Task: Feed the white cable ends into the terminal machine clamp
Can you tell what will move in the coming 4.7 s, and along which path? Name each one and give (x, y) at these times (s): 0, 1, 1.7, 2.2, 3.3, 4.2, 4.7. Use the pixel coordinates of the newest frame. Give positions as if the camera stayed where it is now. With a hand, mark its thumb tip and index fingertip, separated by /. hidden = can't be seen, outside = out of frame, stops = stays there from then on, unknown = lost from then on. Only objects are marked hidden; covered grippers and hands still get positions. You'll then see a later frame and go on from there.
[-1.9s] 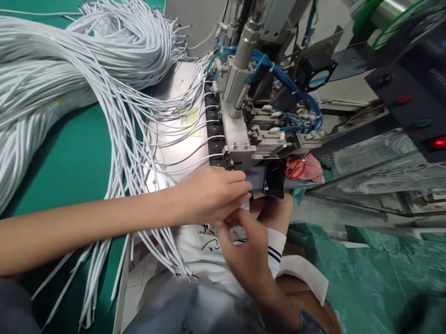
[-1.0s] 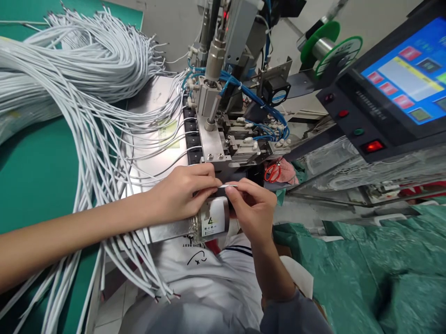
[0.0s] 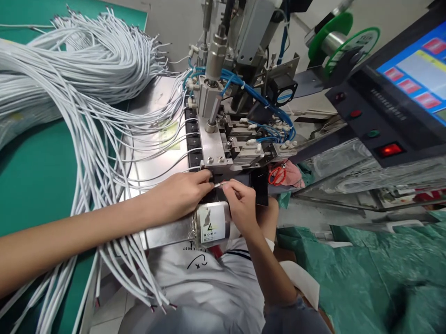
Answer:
white cable: (217, 186) (214, 184) (205, 184) (191, 170) stops
white cable: hidden hidden hidden (152, 267) (230, 207) (227, 196) (221, 196)
left hand: (205, 191)/(205, 197) (201, 192)/(213, 190) (182, 190)/(186, 193) (178, 174)/(182, 177) (221, 205)/(227, 215) (215, 199)/(221, 200) (217, 198)/(220, 201)
right hand: (225, 185)/(222, 197) (220, 180)/(221, 189) (231, 183)/(230, 195) (150, 266)/(147, 271) (236, 208)/(228, 204) (232, 198)/(225, 203) (229, 189)/(221, 195)

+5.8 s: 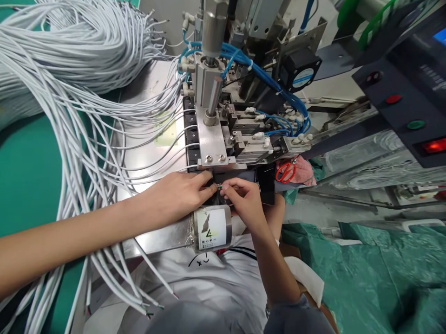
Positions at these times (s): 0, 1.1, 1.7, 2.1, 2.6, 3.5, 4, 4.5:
white cable: (218, 186) (204, 188) (204, 187) (205, 188) (201, 180) (186, 170) stops
white cable: hidden hidden (209, 206) (188, 237) (188, 237) (225, 206) stops
left hand: (198, 191)/(213, 185) (169, 198)/(176, 203) (174, 197)/(175, 202) (175, 194)/(177, 202) (175, 188)/(176, 192) (213, 207)/(225, 213) (216, 215)/(223, 220) (217, 214)/(220, 221)
right hand: (223, 185)/(222, 190) (222, 181)/(225, 193) (230, 208)/(231, 222) (229, 182)/(224, 189) (238, 192)/(236, 204) (231, 207)/(229, 202) (229, 204)/(224, 205) (228, 206)/(221, 209)

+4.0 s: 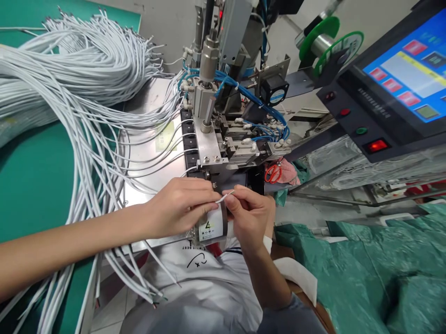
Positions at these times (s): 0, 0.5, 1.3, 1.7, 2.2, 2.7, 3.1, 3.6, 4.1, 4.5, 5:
white cable: (221, 199) (220, 199) (219, 196) (218, 188) (214, 184) (215, 183) (214, 184) (213, 184) (207, 184) (191, 169) (134, 192)
left hand: (215, 202)/(221, 208) (216, 201)/(218, 207) (211, 199)/(213, 197) (209, 196)/(208, 200) (195, 190)/(203, 189) (193, 192)/(210, 185) (194, 192)/(208, 186) (194, 191)/(209, 185) (186, 193)/(196, 192) (179, 180)/(182, 177) (222, 209)/(217, 201)
right hand: (225, 194)/(221, 195) (225, 194)/(219, 198) (224, 197)/(222, 203) (225, 187)/(220, 195) (219, 180)/(221, 191) (218, 180)/(220, 190) (217, 179)/(219, 188) (220, 179)/(214, 181) (215, 179)/(219, 190) (229, 205)/(220, 208) (199, 223)/(198, 231)

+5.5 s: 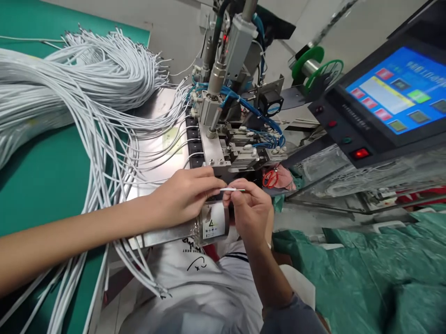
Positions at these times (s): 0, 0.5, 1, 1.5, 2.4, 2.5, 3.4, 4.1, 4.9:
white cable: (227, 189) (224, 188) (222, 187) (216, 188) (214, 191) (214, 191) (207, 167) (188, 174) (188, 174)
white cable: hidden hidden hidden hidden hidden hidden (145, 263) (169, 261) (231, 203)
left hand: (215, 189)/(224, 192) (212, 190)/(220, 197) (209, 189)/(215, 194) (210, 193)/(208, 198) (200, 191)/(213, 187) (200, 191)/(212, 187) (182, 174)/(184, 177) (221, 203)/(213, 207) (222, 202)/(230, 205)
right hand: (233, 191)/(232, 190) (229, 187)/(224, 187) (228, 187)/(223, 195) (225, 185)/(220, 193) (220, 182)/(222, 192) (220, 182)/(222, 192) (148, 259)/(140, 268) (172, 260)/(159, 254) (237, 205)/(236, 200)

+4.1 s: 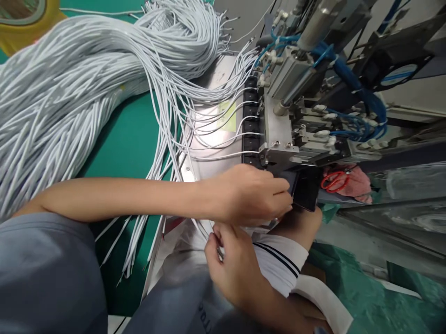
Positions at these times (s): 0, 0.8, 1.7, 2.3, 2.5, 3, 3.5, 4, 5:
white cable: (217, 237) (286, 199) (280, 193) (269, 179) (263, 177) (264, 179) (265, 179) (264, 179) (246, 165)
left hand: (288, 197)/(271, 198) (293, 197)/(302, 204) (280, 193)/(283, 195) (267, 183)/(262, 186) (252, 175)/(259, 177) (252, 177)/(266, 176) (253, 178)/(265, 176) (251, 177)/(263, 176) (280, 186)/(270, 190)
right hand: (217, 235)/(206, 225) (316, 206)/(310, 199) (302, 197)/(291, 200) (293, 180)/(280, 180) (286, 176)/(279, 177) (278, 172)/(274, 179) (278, 174)/(276, 181) (276, 172)/(275, 182) (236, 223)/(230, 221)

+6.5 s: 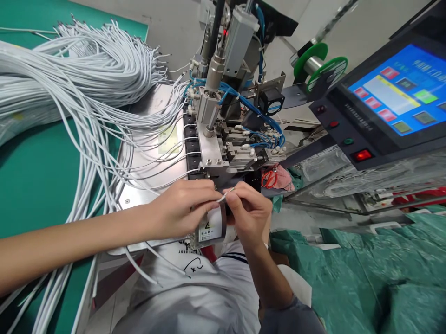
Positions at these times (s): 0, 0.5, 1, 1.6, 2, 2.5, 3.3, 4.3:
white cable: (222, 199) (222, 195) (217, 189) (216, 186) (215, 184) (207, 185) (182, 174) (182, 174)
white cable: hidden hidden hidden hidden hidden hidden (214, 206) (221, 200)
left hand: (215, 201)/(221, 209) (211, 197)/(217, 202) (210, 196)/(205, 202) (197, 192)/(210, 189) (194, 190)/(210, 187) (181, 192)/(185, 196) (221, 217)/(226, 204) (216, 201)/(213, 208)
right hand: (227, 192)/(221, 199) (228, 198)/(225, 204) (224, 189)/(218, 196) (218, 185)/(221, 196) (219, 181)/(219, 191) (223, 182)/(222, 193) (216, 217)/(218, 206) (224, 197)/(221, 204)

